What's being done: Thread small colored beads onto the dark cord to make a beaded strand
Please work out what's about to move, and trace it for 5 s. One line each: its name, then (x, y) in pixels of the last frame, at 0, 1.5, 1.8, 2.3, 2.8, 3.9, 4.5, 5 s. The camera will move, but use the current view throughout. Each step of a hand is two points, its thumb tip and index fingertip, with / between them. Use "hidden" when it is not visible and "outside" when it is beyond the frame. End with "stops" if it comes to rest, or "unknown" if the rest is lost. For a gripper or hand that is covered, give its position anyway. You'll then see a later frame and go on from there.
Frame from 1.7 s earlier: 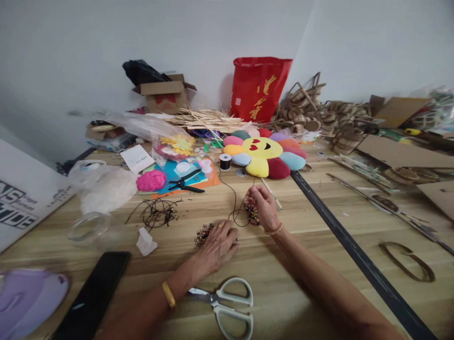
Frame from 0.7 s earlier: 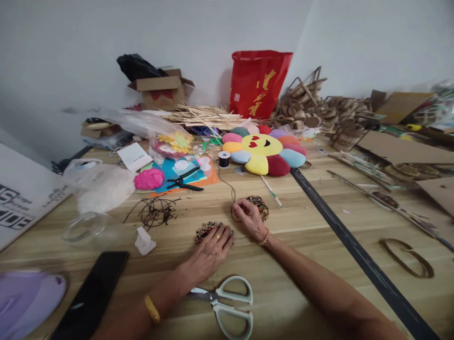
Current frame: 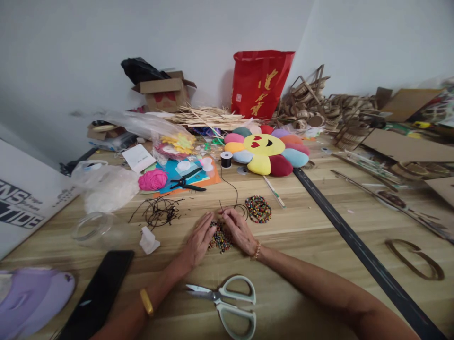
dark cord: (236, 197) (236, 195) (235, 193) (234, 195) (233, 194) (231, 198) (228, 202) (228, 203)
left hand: (214, 229)/(216, 215) (209, 231)/(211, 221) (202, 234)/(204, 223) (195, 265)/(195, 268) (206, 256)/(206, 260) (209, 236)/(207, 236) (208, 233)/(210, 232) (217, 237)/(220, 239)
right hand: (224, 215)/(222, 219) (221, 212)/(221, 218) (222, 212)/(222, 217) (221, 213)/(222, 218) (220, 214)/(220, 218) (219, 228)/(215, 227) (215, 235)/(213, 236) (215, 241)/(216, 236)

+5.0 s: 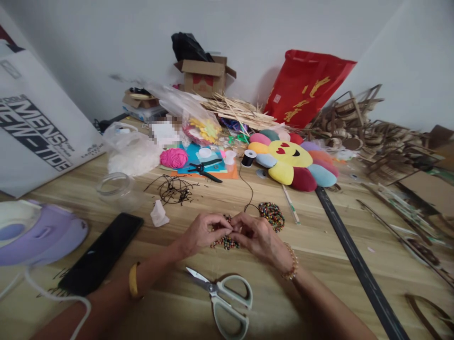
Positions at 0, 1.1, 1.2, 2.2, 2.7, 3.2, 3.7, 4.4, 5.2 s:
left hand: (231, 231)/(232, 233) (222, 224)/(216, 231) (220, 219)/(213, 229) (220, 220)/(217, 222) (221, 222)/(218, 224) (219, 245)/(217, 247) (213, 245)/(214, 250) (224, 241)/(224, 243) (224, 236)/(224, 233)
right hand: (229, 234)/(230, 230) (236, 232)/(235, 238) (236, 230)/(236, 236) (236, 226)/(235, 225) (238, 226)/(238, 228) (240, 226)/(240, 230) (239, 226)/(240, 231) (239, 228)/(239, 231) (234, 238)/(231, 241)

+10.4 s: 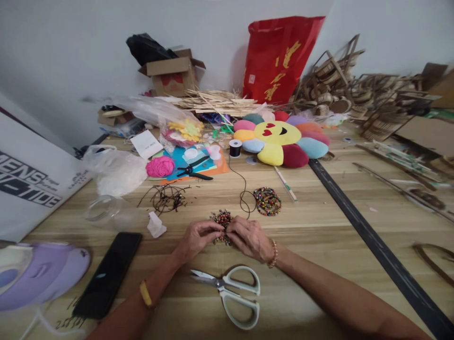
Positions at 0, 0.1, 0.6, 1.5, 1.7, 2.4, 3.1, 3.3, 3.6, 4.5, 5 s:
left hand: (223, 236)/(224, 232) (223, 236)/(224, 232) (224, 238)/(224, 235) (226, 239)/(223, 240) (226, 240)/(223, 242) (224, 238)/(222, 240) (228, 243)/(228, 247) (229, 246)/(230, 248) (228, 244)/(229, 247) (223, 234)/(222, 232) (223, 235)/(223, 233)
right hand: (229, 234)/(228, 235) (228, 235)/(228, 236) (227, 237)/(226, 238) (226, 244)/(225, 235) (227, 243)/(227, 242) (227, 240)/(225, 240) (231, 230)/(230, 233) (231, 230)/(230, 234) (231, 230)/(230, 234) (229, 234)/(228, 237) (228, 235)/(228, 237)

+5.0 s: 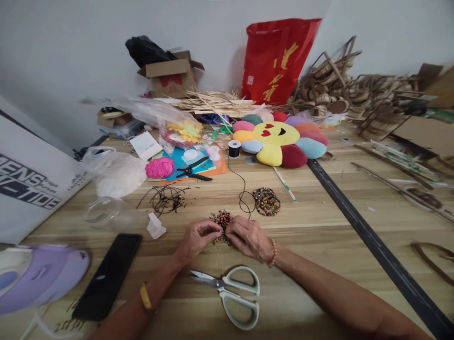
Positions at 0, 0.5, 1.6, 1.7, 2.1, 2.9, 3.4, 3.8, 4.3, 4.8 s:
right hand: (228, 235)/(227, 238) (228, 235)/(227, 237) (228, 235)/(227, 237) (228, 236)/(226, 238) (227, 237)/(226, 239) (226, 240)/(226, 239) (227, 240)/(226, 241) (229, 242)/(238, 247) (226, 244)/(225, 241) (229, 233)/(228, 236)

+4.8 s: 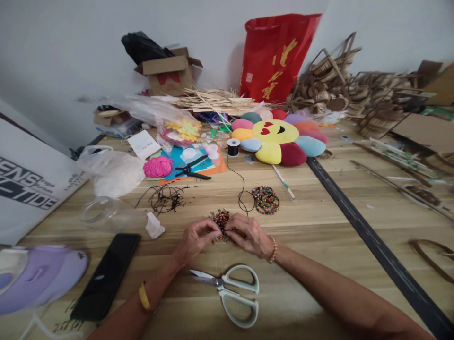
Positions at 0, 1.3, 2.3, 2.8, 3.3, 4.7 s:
left hand: (220, 233)/(218, 237) (229, 271)/(228, 274) (229, 254)/(229, 256) (231, 246)/(228, 246) (221, 231)/(219, 230) (223, 232)/(221, 230)
right hand: (228, 232)/(227, 235) (241, 208)/(242, 212) (234, 217)/(236, 220) (231, 221)/(234, 224) (229, 235)/(231, 237) (230, 236)/(232, 239)

